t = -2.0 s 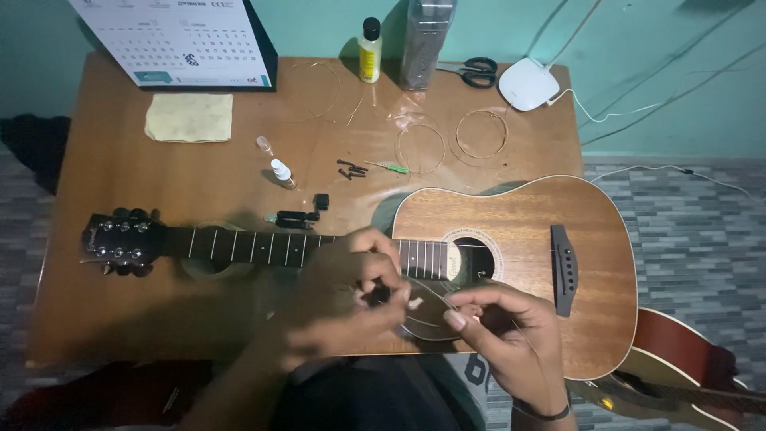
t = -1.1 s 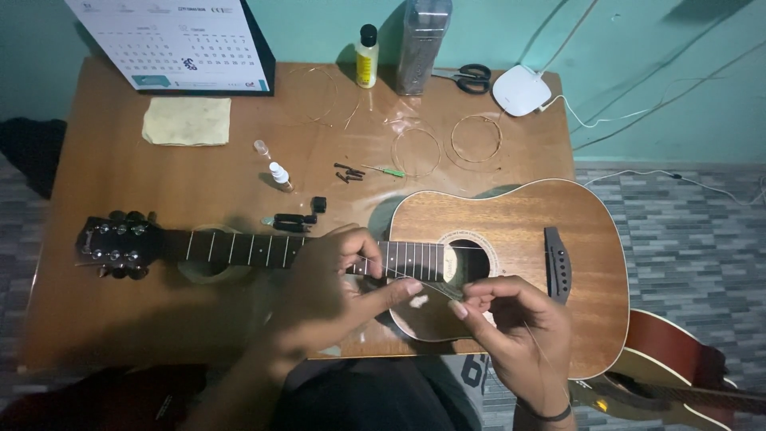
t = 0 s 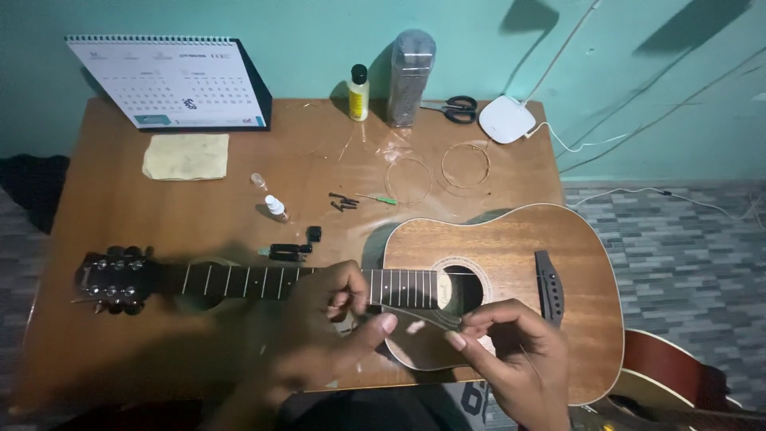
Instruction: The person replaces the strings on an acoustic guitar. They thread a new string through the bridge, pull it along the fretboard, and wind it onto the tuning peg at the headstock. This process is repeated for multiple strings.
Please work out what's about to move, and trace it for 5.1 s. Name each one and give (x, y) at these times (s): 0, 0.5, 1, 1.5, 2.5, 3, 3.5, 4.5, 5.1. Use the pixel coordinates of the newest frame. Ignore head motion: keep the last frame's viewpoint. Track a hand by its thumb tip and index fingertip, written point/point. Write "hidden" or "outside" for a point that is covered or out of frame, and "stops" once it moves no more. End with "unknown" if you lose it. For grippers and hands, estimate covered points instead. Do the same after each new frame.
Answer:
thin metal guitar string: (424, 317) (484, 330) (538, 341) (522, 319) (545, 329) (560, 318) (561, 326) (510, 309) (467, 283)
left hand: (388, 318)/(357, 319) (248, 275)/(225, 267) (153, 256)/(249, 244) (302, 275)/(317, 287) (497, 352)/(507, 351) (518, 340)/(525, 337) (511, 338)/(516, 334) (481, 319)/(480, 318) (400, 300)/(403, 290)
right hand: (452, 333)/(467, 328) (546, 349)/(554, 356) (563, 355)/(552, 342) (587, 344)/(589, 340) (569, 311)/(566, 305) (592, 293)/(589, 291) (587, 300)/(585, 296) (545, 302)/(543, 299) (521, 293)/(511, 286)

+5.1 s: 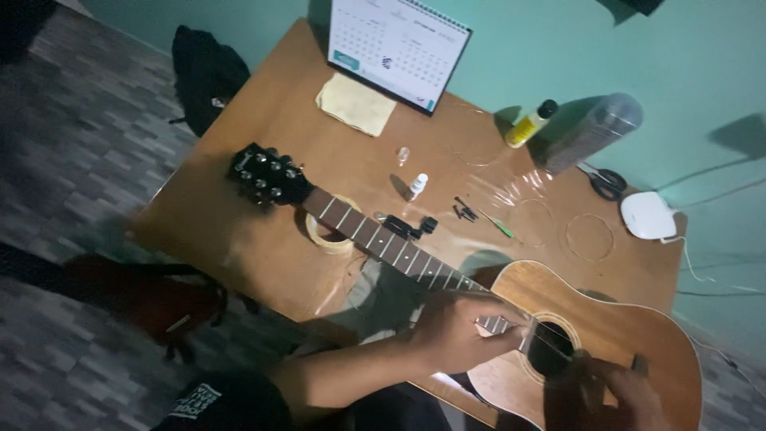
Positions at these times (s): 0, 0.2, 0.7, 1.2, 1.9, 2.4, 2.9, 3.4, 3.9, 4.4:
thin metal guitar string: (551, 345) (527, 338) (468, 320) (452, 331) (451, 325) (430, 327) (453, 320) (448, 326) (449, 326) (433, 307)
black bridge pin: hidden hidden hidden hidden hidden hidden hidden (464, 202) (516, 246) hidden
left hand: (523, 330)/(526, 323) (514, 323)/(516, 317) (454, 308)/(449, 299) (452, 327)/(449, 319) (440, 326)/(439, 327) (422, 321)/(419, 320) (440, 321)/(440, 324) (434, 327)/(432, 328) (432, 323)/(430, 328) (429, 309)/(416, 317)
right hand: (579, 382)/(569, 369) (516, 354)/(521, 346) (486, 332)/(483, 327) (459, 336)/(456, 333) (467, 333)/(464, 330) (442, 332)/(439, 336) (497, 279)/(493, 271) (460, 222)/(468, 214) (514, 251)/(515, 250) (562, 374)/(553, 356)

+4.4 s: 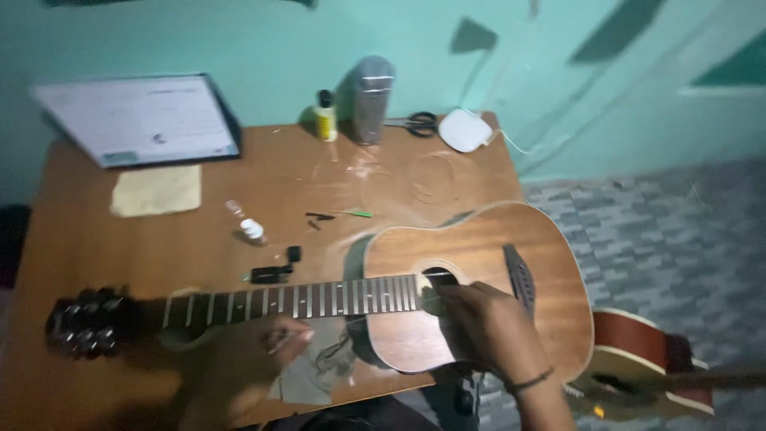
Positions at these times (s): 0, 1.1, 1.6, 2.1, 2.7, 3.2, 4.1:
thin metal guitar string: (317, 327) (442, 291) (451, 285) (446, 288) (444, 288) (445, 289) (405, 290)
black bridge pin: hidden hidden (558, 276) (547, 273) (529, 272) (523, 273) (513, 275)
left hand: (310, 333)/(310, 345) (437, 302)/(437, 293) (440, 296)/(438, 289) (438, 298)/(436, 292) (437, 294)/(435, 288) (440, 293)/(438, 290) (402, 289)/(404, 288)
right hand: (452, 304)/(442, 293) (454, 307)/(451, 274) (540, 283)/(549, 270) (537, 281)/(541, 271) (526, 284)/(525, 276) (532, 272)/(534, 273) (369, 407)/(350, 378)

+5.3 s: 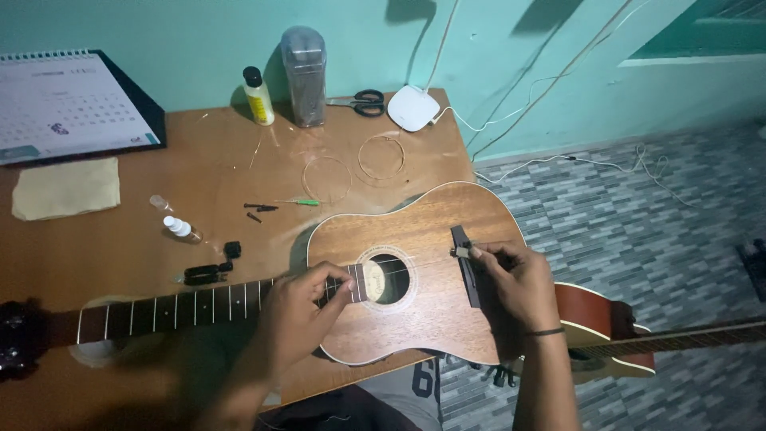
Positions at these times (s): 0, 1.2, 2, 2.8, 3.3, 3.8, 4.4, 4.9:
thin metal guitar string: (358, 280) (357, 279) (358, 281) (209, 358) outside outside outside outside
left hand: (351, 289)/(349, 283) (351, 288)/(346, 291) (351, 287)/(350, 286) (141, 397)/(159, 381) outside outside outside outside
right hand: (476, 252)/(474, 250) (473, 254)/(477, 260) (475, 248)/(482, 248) (254, 346)/(256, 349) (35, 372)/(67, 368) outside outside outside

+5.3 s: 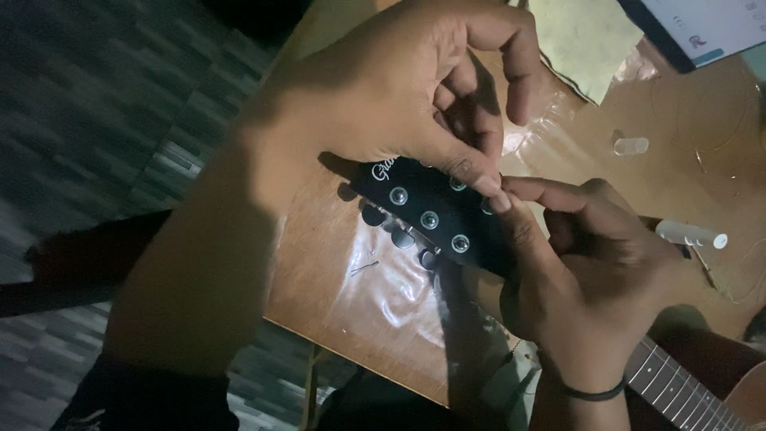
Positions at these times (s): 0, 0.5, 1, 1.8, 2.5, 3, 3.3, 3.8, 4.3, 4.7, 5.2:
thin metal guitar string: (500, 188) (492, 186) (471, 198) (475, 200) (476, 191) (462, 193) (464, 189) (471, 181) (466, 188) stops
left hand: (498, 191)/(520, 120) (494, 190)/(511, 122) (482, 160)/(467, 157) (452, 186)/(460, 175) stops
right hand: (499, 194)/(513, 181) (501, 190)/(514, 185) (496, 212)/(509, 198) (499, 207)/(507, 202) (506, 187)/(513, 179) (482, 206)/(489, 202) (488, 202)/(495, 195) (496, 185)/(501, 192) (485, 204)/(491, 198) (493, 196)/(504, 198) (488, 193)/(504, 196)

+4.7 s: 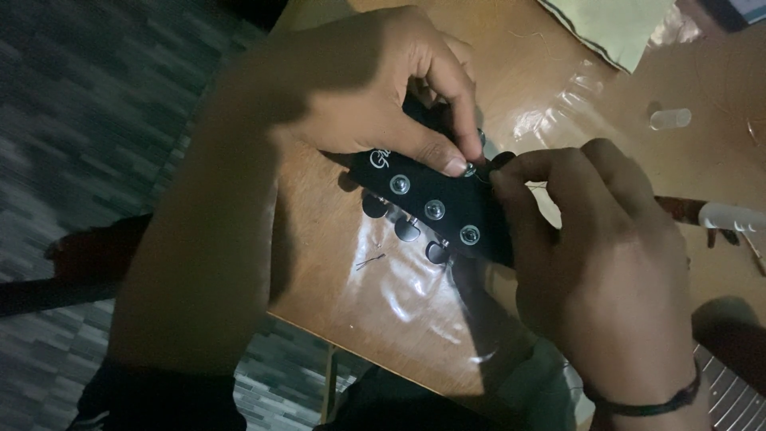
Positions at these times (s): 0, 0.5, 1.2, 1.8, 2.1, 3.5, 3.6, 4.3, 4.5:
left hand: (464, 173)/(474, 160) (463, 171)/(475, 159) (455, 169)/(469, 153) (455, 171)/(464, 156) (452, 172)/(456, 151) (456, 171)/(464, 163) (457, 175)/(462, 165) (463, 177)/(470, 161) (461, 177)/(461, 161)
right hand: (510, 181)/(522, 183) (504, 178)/(522, 182) (494, 185)/(510, 180) (497, 192)/(500, 184) (488, 195)/(503, 198) (495, 193)/(491, 191) (499, 195)/(493, 196) (496, 178)/(489, 176) (496, 184)/(482, 186)

